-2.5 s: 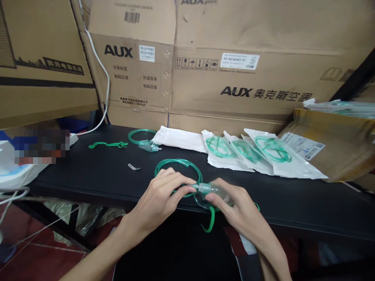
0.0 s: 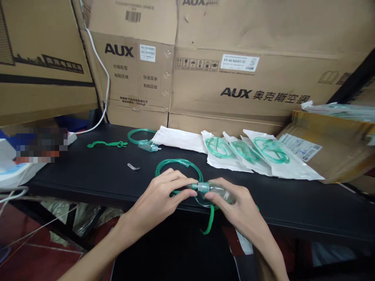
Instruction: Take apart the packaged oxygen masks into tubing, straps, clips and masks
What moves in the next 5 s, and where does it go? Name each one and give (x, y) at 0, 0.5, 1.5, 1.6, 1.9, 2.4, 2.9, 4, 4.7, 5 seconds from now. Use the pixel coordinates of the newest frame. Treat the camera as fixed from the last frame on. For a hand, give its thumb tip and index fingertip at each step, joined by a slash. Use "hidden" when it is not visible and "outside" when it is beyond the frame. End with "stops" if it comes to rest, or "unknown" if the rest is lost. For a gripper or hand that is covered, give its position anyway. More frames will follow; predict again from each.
left hand: (194, 189)/(200, 186) (193, 189)/(195, 188) (190, 188)/(193, 193) (189, 188)/(192, 194) (192, 189)/(194, 191) (192, 185)/(192, 193) (188, 187)/(189, 192) (194, 188)/(195, 186) (190, 185)/(193, 190) (190, 185)/(192, 191)
right hand: (203, 190)/(205, 192) (202, 191)/(211, 200) (201, 194)/(205, 202) (201, 195)/(205, 203) (200, 197)/(202, 191) (202, 195)/(200, 176) (199, 198)/(197, 177) (201, 193)/(206, 191) (201, 195)/(200, 187) (200, 196)/(199, 186)

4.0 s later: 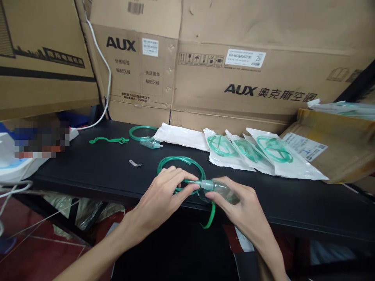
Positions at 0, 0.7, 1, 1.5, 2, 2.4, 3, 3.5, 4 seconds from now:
left hand: (196, 185)/(198, 183) (193, 182)/(195, 188) (193, 182)/(194, 188) (196, 185)/(199, 187) (197, 186)/(196, 193) (193, 184)/(193, 192) (195, 184)/(198, 184) (193, 183)/(194, 187) (192, 183)/(193, 190)
right hand: (204, 190)/(208, 189) (204, 192)/(203, 185) (203, 193)/(202, 184) (206, 192)/(203, 174) (207, 194)/(203, 174) (202, 197)/(200, 175) (203, 191)/(203, 180) (203, 191)/(205, 191) (200, 195)/(202, 188)

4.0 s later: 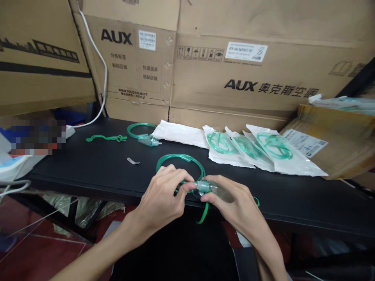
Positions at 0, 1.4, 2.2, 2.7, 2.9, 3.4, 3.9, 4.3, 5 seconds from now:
clear oxygen mask with green strap: (210, 190) (213, 170) (224, 170) (215, 167) (207, 162) (208, 166) (209, 170) (209, 162) (210, 166)
coiled green tubing: (180, 172) (186, 184) (193, 182) (195, 188) (199, 192) (210, 195) (218, 202) (231, 200) (240, 193)
left hand: (191, 181)/(192, 187) (206, 163)/(215, 158) (175, 174)/(176, 175) (176, 205)/(179, 205) (191, 219)/(197, 216) (210, 220)/(222, 221) (191, 180)/(211, 166) (191, 156)/(210, 157) (197, 147)/(198, 141)
right hand: (199, 193)/(201, 185) (212, 188)/(202, 179) (218, 190)/(207, 181) (193, 229)/(186, 224) (216, 208)/(195, 201) (222, 205)/(204, 205) (228, 210)/(220, 217) (249, 206)/(241, 213) (256, 193)/(249, 190)

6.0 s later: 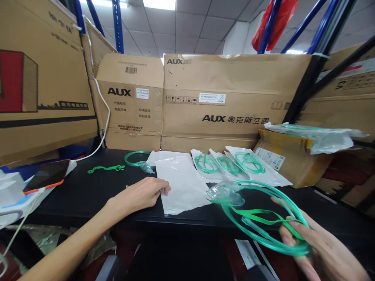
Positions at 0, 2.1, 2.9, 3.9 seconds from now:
clear oxygen mask with green strap: (224, 194) hidden (201, 197) (199, 201)
coiled green tubing: (265, 217) hidden (216, 211) (212, 202)
white packaging pouch: (180, 183) (181, 178) (176, 175) (179, 180)
left hand: (161, 188)/(170, 192) (192, 193)/(190, 199) (192, 186)/(194, 191) (202, 191)/(207, 192)

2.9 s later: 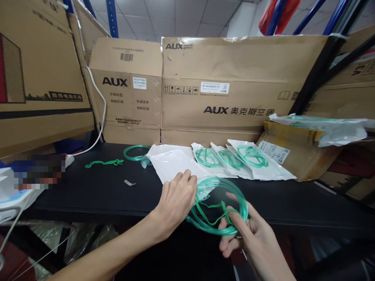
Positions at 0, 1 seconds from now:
coiled green tubing: (218, 206) (214, 197)
left hand: (193, 180)/(195, 185) (204, 185)/(209, 186)
right hand: (225, 202)/(226, 193) (227, 186)/(230, 184)

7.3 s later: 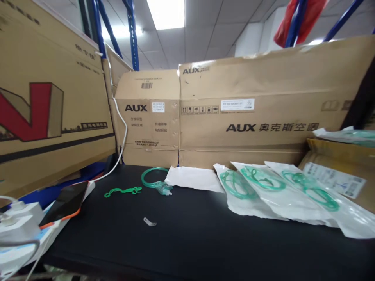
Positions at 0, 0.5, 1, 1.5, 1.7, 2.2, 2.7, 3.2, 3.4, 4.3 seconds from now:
clear oxygen mask without strap: (162, 188) (162, 188) (168, 196) (198, 217) (199, 216) (202, 217) (224, 202) (220, 218) (224, 220) (225, 228)
small metal nose clip: (150, 222) (150, 222) (150, 222) (177, 227) (182, 220) (194, 201) (209, 194) (205, 203) (207, 209) (206, 213)

